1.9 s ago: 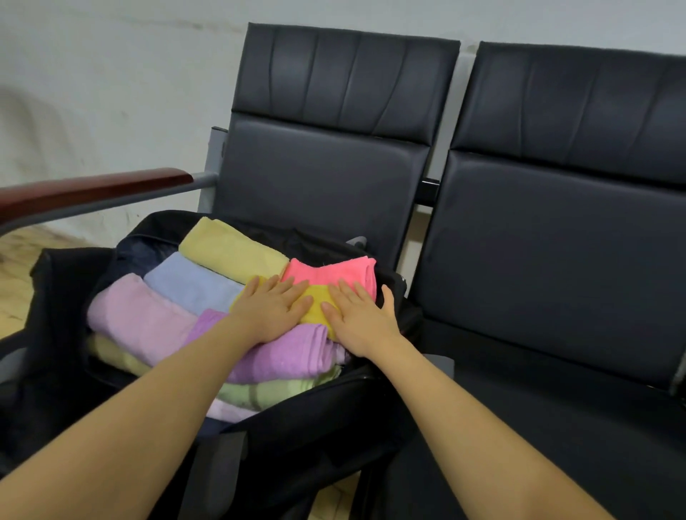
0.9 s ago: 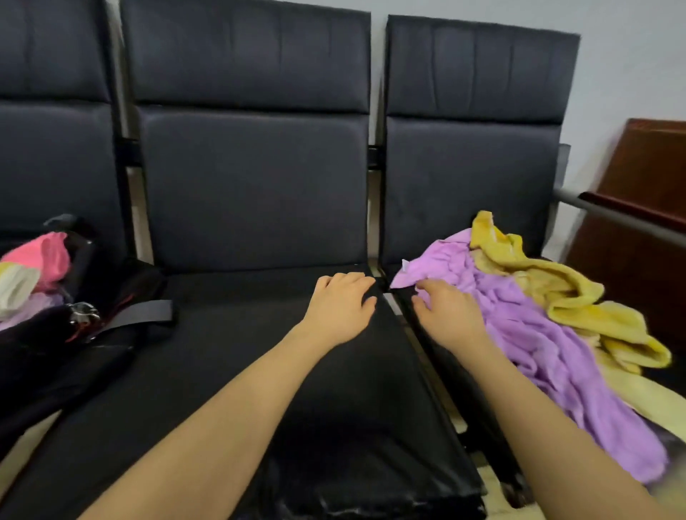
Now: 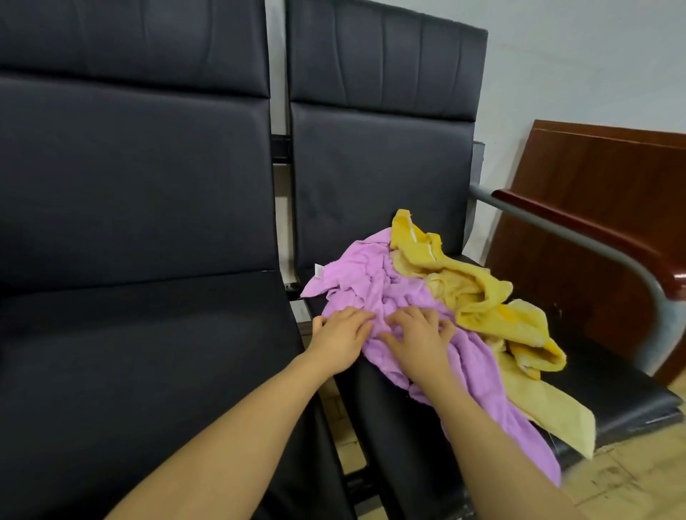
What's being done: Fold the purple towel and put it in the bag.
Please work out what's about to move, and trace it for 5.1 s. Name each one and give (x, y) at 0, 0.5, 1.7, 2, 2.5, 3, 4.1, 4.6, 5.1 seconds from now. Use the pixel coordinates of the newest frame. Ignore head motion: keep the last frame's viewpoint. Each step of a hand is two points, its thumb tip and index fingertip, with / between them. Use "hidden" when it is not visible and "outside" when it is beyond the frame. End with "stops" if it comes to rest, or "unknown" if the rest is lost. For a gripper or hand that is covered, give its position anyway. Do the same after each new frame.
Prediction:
purple towel: (370, 300) (366, 307) (336, 322) (308, 348) (197, 404) (213, 397) (205, 398) (199, 387) (175, 386)
left hand: (369, 319)/(376, 311) (344, 298)/(349, 314) (216, 283)/(222, 299) (95, 298)/(106, 308) outside (53, 421)/(67, 384) (19, 395)/(19, 381) (68, 338)/(66, 347) outside
right hand: (382, 327)/(387, 318) (374, 296)/(375, 296) (301, 287)/(300, 292) (167, 315)/(174, 316) (61, 381)/(67, 379) (148, 392)/(152, 367) (116, 348)/(91, 363) (64, 307)/(40, 303) (71, 337)/(58, 333)

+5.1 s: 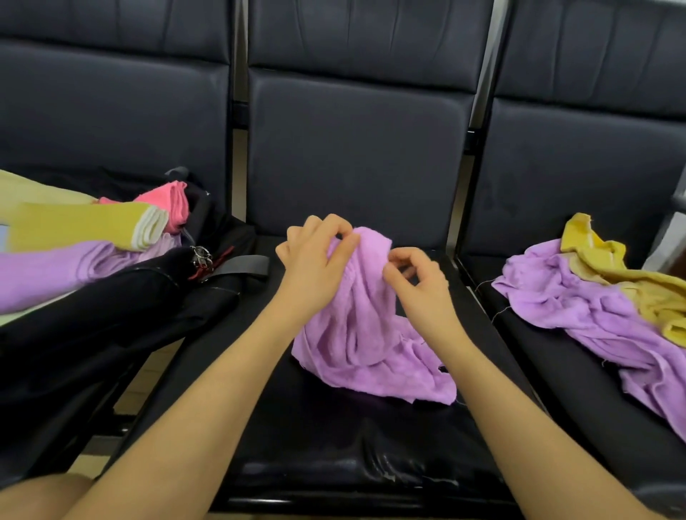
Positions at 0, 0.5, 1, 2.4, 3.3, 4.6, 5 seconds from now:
purple towel: (364, 327) (355, 329) (357, 339) (343, 348) (355, 354) (354, 346) (364, 329)
left hand: (349, 231)/(352, 241) (335, 246)/(331, 255) (350, 256)/(368, 261) (323, 279)/(331, 281) (320, 296)/(334, 291) (301, 265)/(296, 269) (289, 219)/(303, 212)
right hand: (384, 264)/(380, 260) (373, 259)/(375, 257) (354, 274)/(358, 275) (332, 285)/(330, 291) (377, 282)/(366, 282) (389, 297)/(383, 276) (430, 239)/(423, 237)

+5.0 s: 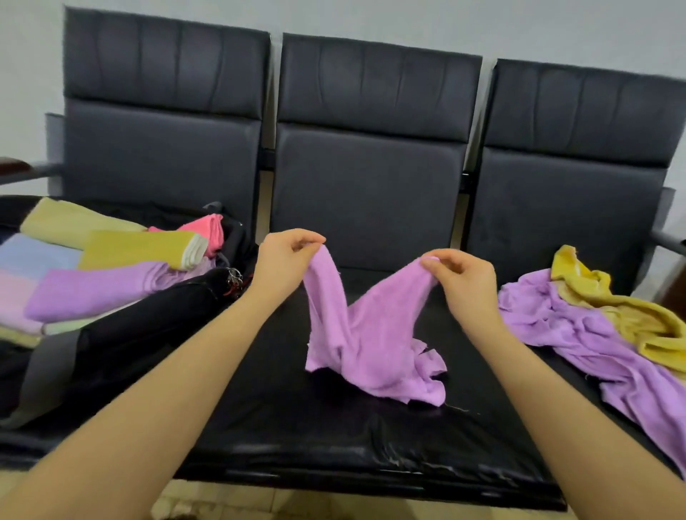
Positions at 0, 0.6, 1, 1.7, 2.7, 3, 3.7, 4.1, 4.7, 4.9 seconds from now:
purple towel: (373, 335) (389, 244) (408, 253) (405, 263) (386, 270) (384, 301) (390, 287) (388, 280) (402, 206) (396, 253)
left hand: (314, 245)/(325, 240) (298, 120)/(279, 85) (297, 118)/(285, 74) (294, 138)/(299, 136) (273, 124)/(268, 155) (274, 172)/(280, 181) (275, 154)/(284, 155) (278, 163)/(284, 169) (298, 157)/(300, 158) (295, 212)/(296, 213)
right hand: (427, 262)/(420, 260) (568, 107)/(582, 80) (567, 117)/(589, 86) (562, 153)/(559, 140) (562, 163)/(556, 162) (531, 203)/(538, 185) (547, 185)/(552, 166) (538, 191)/(534, 191) (525, 186)/(524, 182) (510, 236)/(511, 235)

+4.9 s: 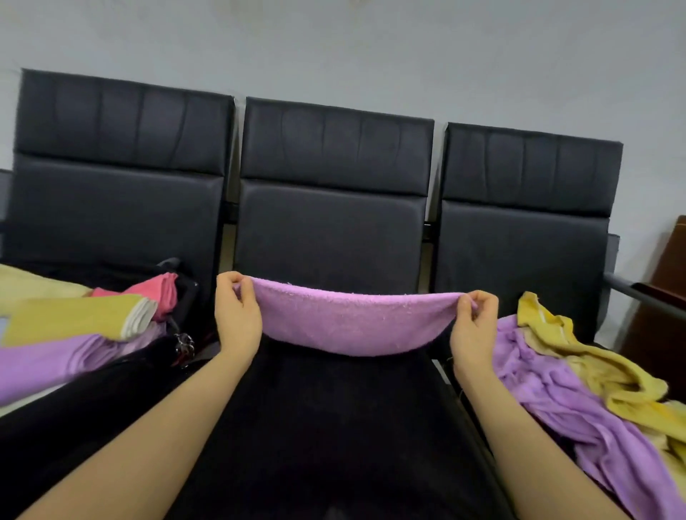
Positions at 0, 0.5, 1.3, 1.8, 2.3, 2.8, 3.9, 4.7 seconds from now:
purple towel: (354, 319) (341, 398) (337, 388) (340, 425) (347, 430) (324, 433) (357, 442) (325, 413)
left hand: (246, 279)/(247, 280) (244, 349)/(246, 354) (286, 372)/(277, 378) (288, 411)/(281, 384) (262, 405)/(263, 375) (275, 397)/(281, 377) (339, 425)/(339, 404) (302, 399)/(305, 386)
right hand: (467, 298)/(467, 297) (440, 360)/(434, 361) (375, 358)/(377, 338) (380, 414)/(385, 384) (365, 414)/(364, 396) (316, 436)/(321, 404) (374, 406)/(372, 392) (335, 396)/(337, 389)

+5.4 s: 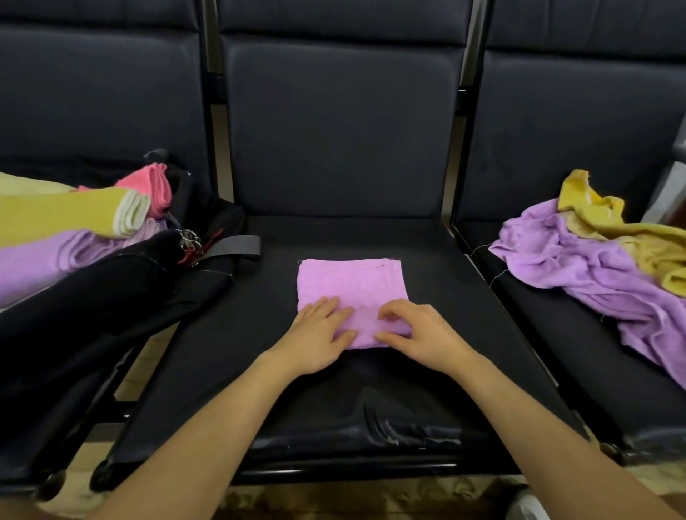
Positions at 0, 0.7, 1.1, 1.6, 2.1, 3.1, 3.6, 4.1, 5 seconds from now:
purple towel: (352, 302) (355, 301) (363, 305) (365, 306) (359, 301) (290, 271) (110, 171) (75, 150) (100, 181)
left hand: (353, 330)/(353, 305) (362, 347)/(338, 332) (336, 322)/(321, 324) (326, 298)/(320, 294) (322, 275)/(307, 264) (244, 237)/(237, 232) (60, 149)/(57, 151) (34, 124)/(32, 125) (114, 186)/(118, 173)
right hand: (373, 332)/(375, 316) (388, 319)/(390, 321) (399, 310)/(399, 317) (401, 306)/(405, 304) (392, 289)/(418, 285) (330, 248)/(345, 257) (160, 145)/(178, 151) (112, 132)/(133, 138) (147, 178)/(153, 165)

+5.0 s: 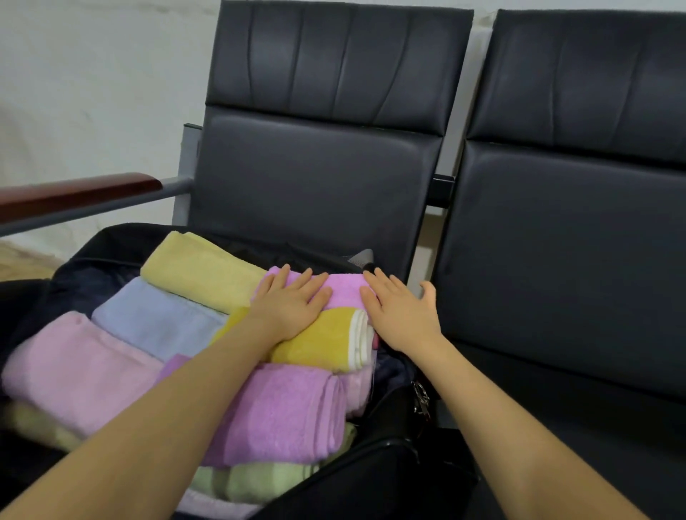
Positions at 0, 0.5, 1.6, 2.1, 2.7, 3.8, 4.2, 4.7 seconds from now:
purple towel: (327, 289) (314, 279) stops
left hand: (326, 289)/(326, 270) (418, 336)/(405, 284) outside outside outside outside outside outside
right hand: (365, 289)/(365, 268) (467, 331)/(464, 296) outside outside outside outside outside outside

